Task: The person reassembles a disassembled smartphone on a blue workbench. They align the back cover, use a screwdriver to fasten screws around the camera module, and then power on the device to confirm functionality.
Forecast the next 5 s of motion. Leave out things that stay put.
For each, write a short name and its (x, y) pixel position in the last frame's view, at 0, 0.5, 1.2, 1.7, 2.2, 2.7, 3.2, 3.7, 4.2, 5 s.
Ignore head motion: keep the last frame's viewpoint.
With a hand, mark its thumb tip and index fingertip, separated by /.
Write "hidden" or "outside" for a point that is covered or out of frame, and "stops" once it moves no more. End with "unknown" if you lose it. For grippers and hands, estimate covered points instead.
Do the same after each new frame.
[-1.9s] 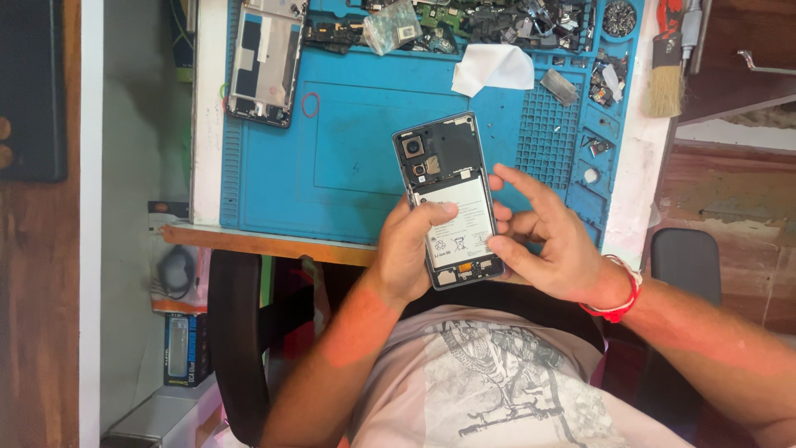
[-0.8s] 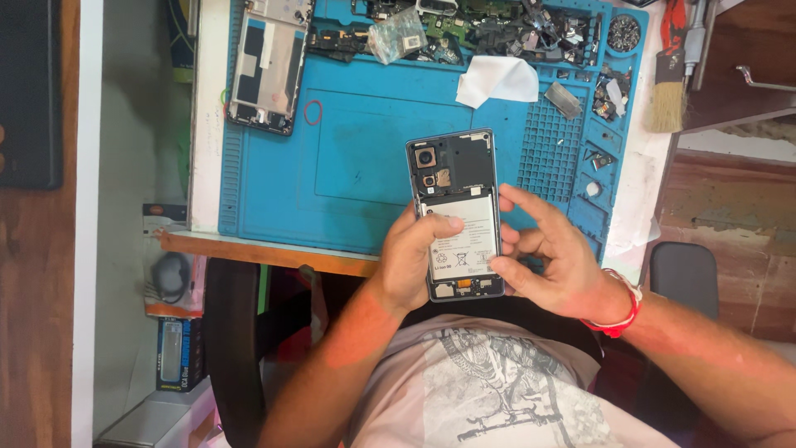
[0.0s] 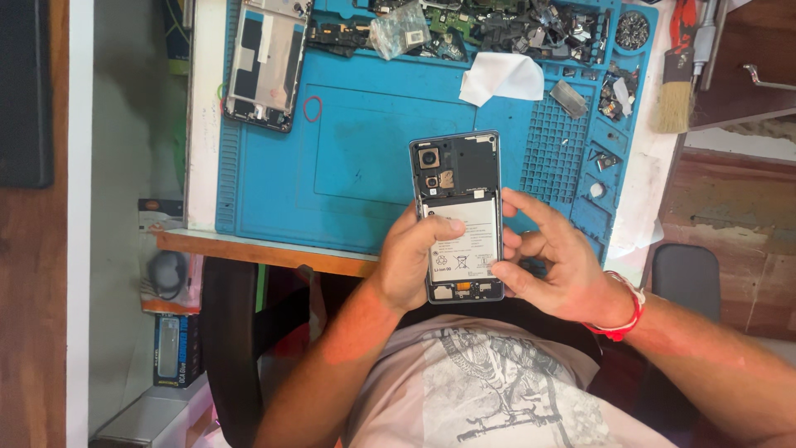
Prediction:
smartphone with exposed battery: (456, 218) (458, 218) (391, 204) (365, 188) (380, 189) (381, 190) (380, 190) (381, 191) (381, 193) (391, 194)
silver precision screwdriver: hidden hidden (503, 263) (496, 246) (526, 45) (535, 78) (552, 96) (569, 105) (621, 68) (717, 26)
left hand: (456, 225)/(498, 200) (456, 228)/(499, 199) (381, 207)/(419, 169) (359, 188)/(386, 150) (375, 189)/(412, 156) (377, 190)/(413, 159) (375, 190)/(415, 159) (375, 191)/(412, 160) (375, 191)/(410, 158) (387, 194)/(424, 164)
right hand: (502, 270)/(512, 194) (503, 269)/(514, 193) (517, 239)/(513, 215) (498, 264)/(496, 238) (523, 47)/(541, 36) (528, 81)/(546, 68) (546, 99)/(562, 82) (566, 105)/(581, 87) (629, 59)/(633, 49) (760, 1)/outside

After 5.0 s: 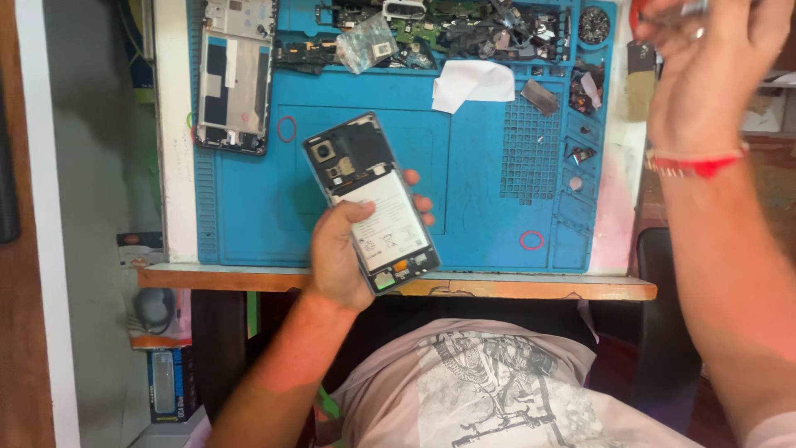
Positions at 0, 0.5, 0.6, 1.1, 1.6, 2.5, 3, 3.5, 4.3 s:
smartphone with exposed battery: (371, 204) (444, 214) (446, 221) (455, 229) (447, 225) (423, 214) (420, 216) (421, 219) (432, 220)
silver precision screwdriver: (678, 12) (520, 183) (520, 180) (516, 202) (519, 185) (636, 130) stops
left hand: (367, 205)/(402, 170) (439, 213)/(482, 185) (437, 221)/(481, 189) (442, 232)/(480, 193) (438, 221)/(479, 201) (370, 168)/(454, 163) (369, 169)/(455, 163) (372, 170)/(455, 166) (380, 171)/(461, 167)
right hand: outside (508, 198)/(508, 176) (511, 193)/(511, 169) (504, 206)/(503, 182) (515, 193)/(514, 172) (574, 131)/(575, 118) (550, 155)/(546, 141) (550, 162)/(549, 152) (532, 38)/(529, 25)

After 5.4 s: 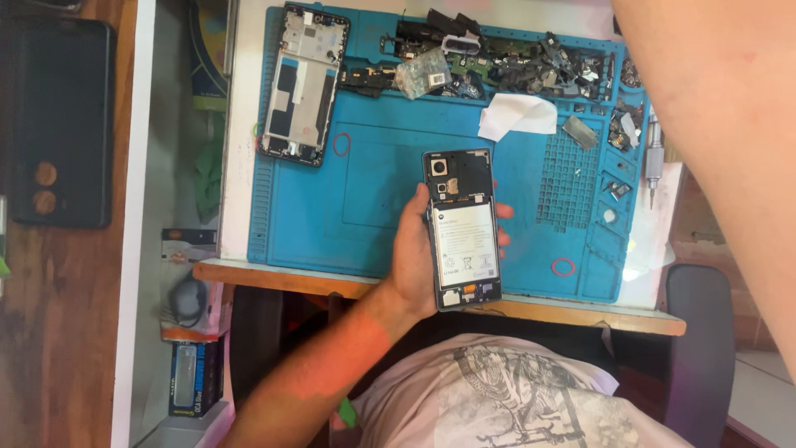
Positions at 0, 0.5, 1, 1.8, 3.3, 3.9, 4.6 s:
smartphone with exposed battery: (461, 229) (463, 226) (462, 221) (461, 221) (477, 196) (498, 177) (502, 176)
left hand: (419, 182)/(491, 186) (420, 178)/(492, 181) (417, 175)/(495, 177) (407, 176)/(495, 174) (470, 208)/(428, 161) (499, 269)/(490, 225) (510, 290)/(489, 237)

